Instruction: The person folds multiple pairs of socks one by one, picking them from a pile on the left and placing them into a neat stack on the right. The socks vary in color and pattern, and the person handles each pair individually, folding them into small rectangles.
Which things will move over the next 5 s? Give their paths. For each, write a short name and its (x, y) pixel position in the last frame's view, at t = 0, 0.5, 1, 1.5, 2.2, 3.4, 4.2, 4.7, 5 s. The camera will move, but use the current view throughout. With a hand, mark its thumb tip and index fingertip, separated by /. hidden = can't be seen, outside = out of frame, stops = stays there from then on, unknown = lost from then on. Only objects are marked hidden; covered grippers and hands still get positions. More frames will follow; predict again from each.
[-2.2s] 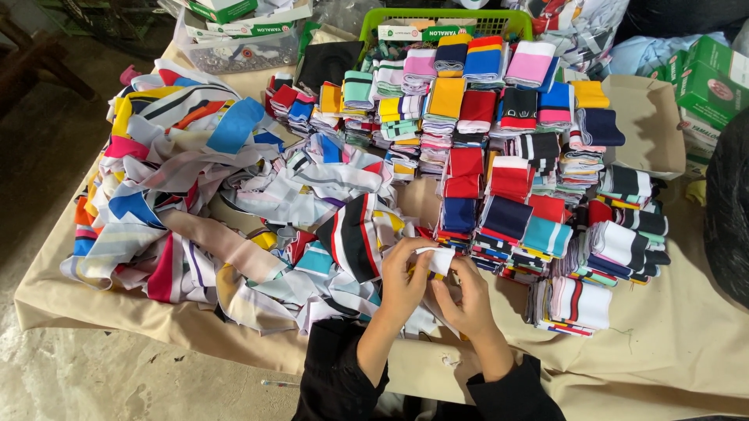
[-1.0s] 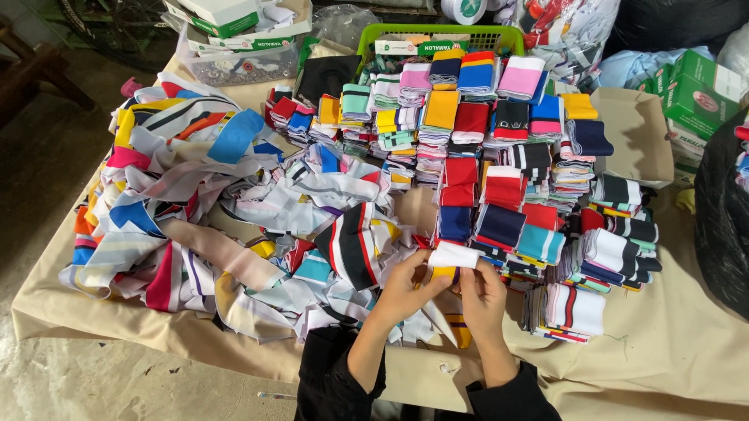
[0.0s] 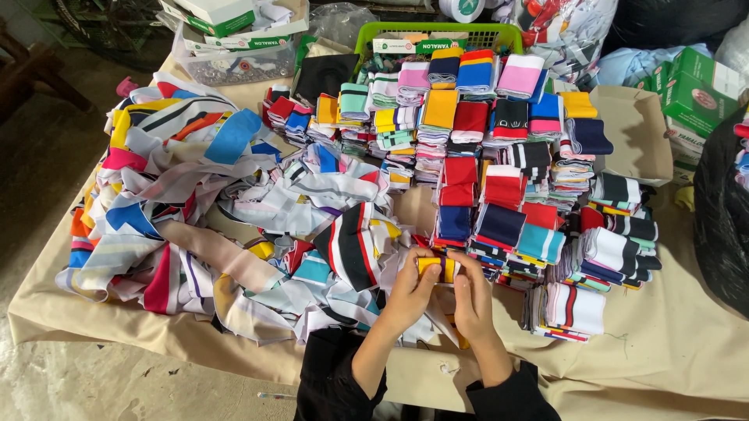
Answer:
yellow fabric strip with purple stripe and white back: (437, 270) (439, 268) (450, 262) (449, 255) (447, 279) (432, 273) (447, 265) (457, 283) (447, 289)
right hand: (464, 272)/(451, 249) (448, 273)/(441, 260) (465, 268)/(459, 257) (459, 265)/(459, 255) (450, 273)/(453, 265) (435, 278)/(436, 250) (454, 268)/(449, 258) (468, 271)/(462, 272) (465, 271)/(459, 270)

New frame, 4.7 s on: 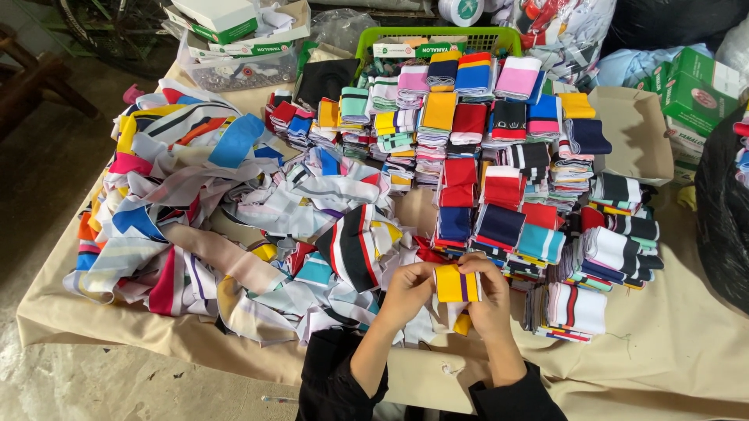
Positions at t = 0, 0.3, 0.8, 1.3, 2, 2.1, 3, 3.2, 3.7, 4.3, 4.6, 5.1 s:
yellow fabric strip with purple stripe and white back: (456, 285) (447, 292) (466, 278) (480, 277) (482, 284) (483, 284) (483, 280) (466, 275) (472, 274) (477, 265) (467, 275) (462, 276)
left hand: (444, 273)/(451, 268) (435, 268)/(448, 266) (442, 299)/(443, 296) (412, 294)/(416, 296) (417, 314)/(418, 287) (413, 304)/(416, 297) (406, 284)/(399, 290) (364, 255)/(379, 258) (401, 273)/(400, 273) (376, 282)/(379, 263) (373, 278)/(380, 259) (377, 284)/(392, 271)
right hand: (467, 273)/(461, 274) (465, 274)/(459, 273) (482, 267)/(487, 264) (527, 258)/(532, 263) (524, 258)/(534, 257) (527, 258)/(535, 258) (536, 261)/(538, 263) (540, 260)/(542, 262) (546, 263)/(545, 265) (548, 266)/(551, 264) (523, 263)/(526, 264) (509, 273)/(501, 275)

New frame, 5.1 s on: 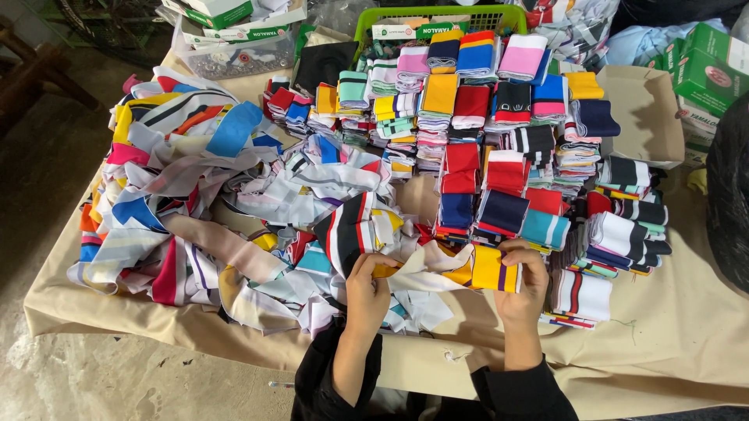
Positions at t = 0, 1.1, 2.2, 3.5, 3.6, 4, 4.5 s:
yellow fabric strip with purple stripe and white back: (466, 269) (437, 269) (395, 264) (370, 227) (371, 227) (379, 236) (378, 240)
left hand: (379, 277)/(393, 264) (446, 265)/(449, 252) (363, 243)/(373, 233) (344, 210)/(339, 202) (343, 210)/(338, 202) (332, 213)/(326, 205) (315, 219)/(309, 215)
right hand: (514, 266)/(506, 267) (467, 265)/(458, 257) (440, 289)/(435, 293) (420, 293)/(424, 285) (426, 282)/(423, 283) (439, 292)/(446, 258) (465, 275)/(457, 269)

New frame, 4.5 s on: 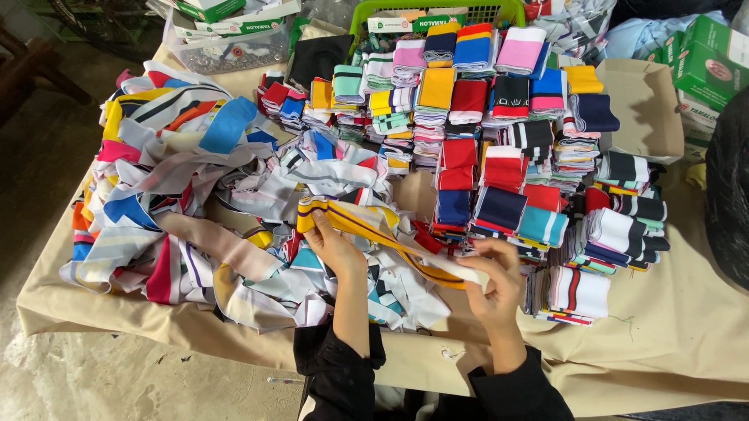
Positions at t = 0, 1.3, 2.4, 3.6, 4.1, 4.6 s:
yellow fabric strip with purple stripe and white back: (380, 235) (408, 257) (435, 281) (427, 264) (439, 271) (426, 259)
left hand: (316, 214)/(310, 210) (325, 207)/(327, 201) (440, 281)/(439, 268) (439, 300)/(420, 288) (405, 267)/(406, 259) (361, 214)/(355, 197)
right hand: (467, 269)/(460, 264) (499, 268)/(500, 249) (474, 261)/(463, 251) (463, 271)/(453, 268) (494, 287)/(485, 274) (496, 284)/(485, 280)

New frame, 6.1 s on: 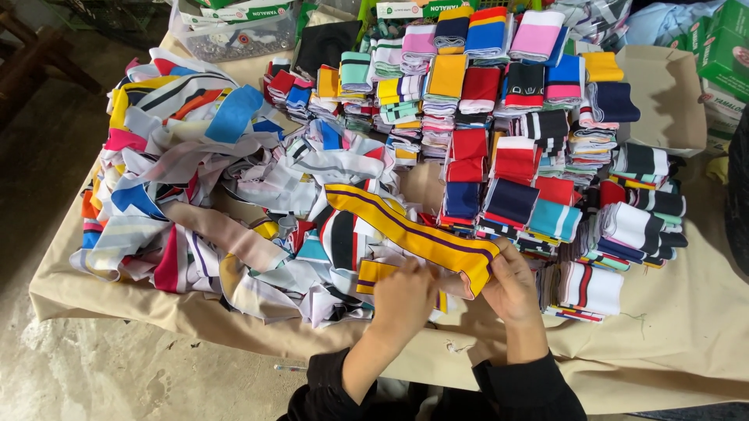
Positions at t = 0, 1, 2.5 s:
yellow fabric strip with purple stripe and white back: (419, 242) (417, 245) (423, 274)
left hand: (437, 279)/(427, 278) (422, 277)/(433, 274) (444, 259)/(467, 246)
right hand: (497, 260)/(486, 252) (474, 279)/(469, 279) (428, 275)/(438, 251)

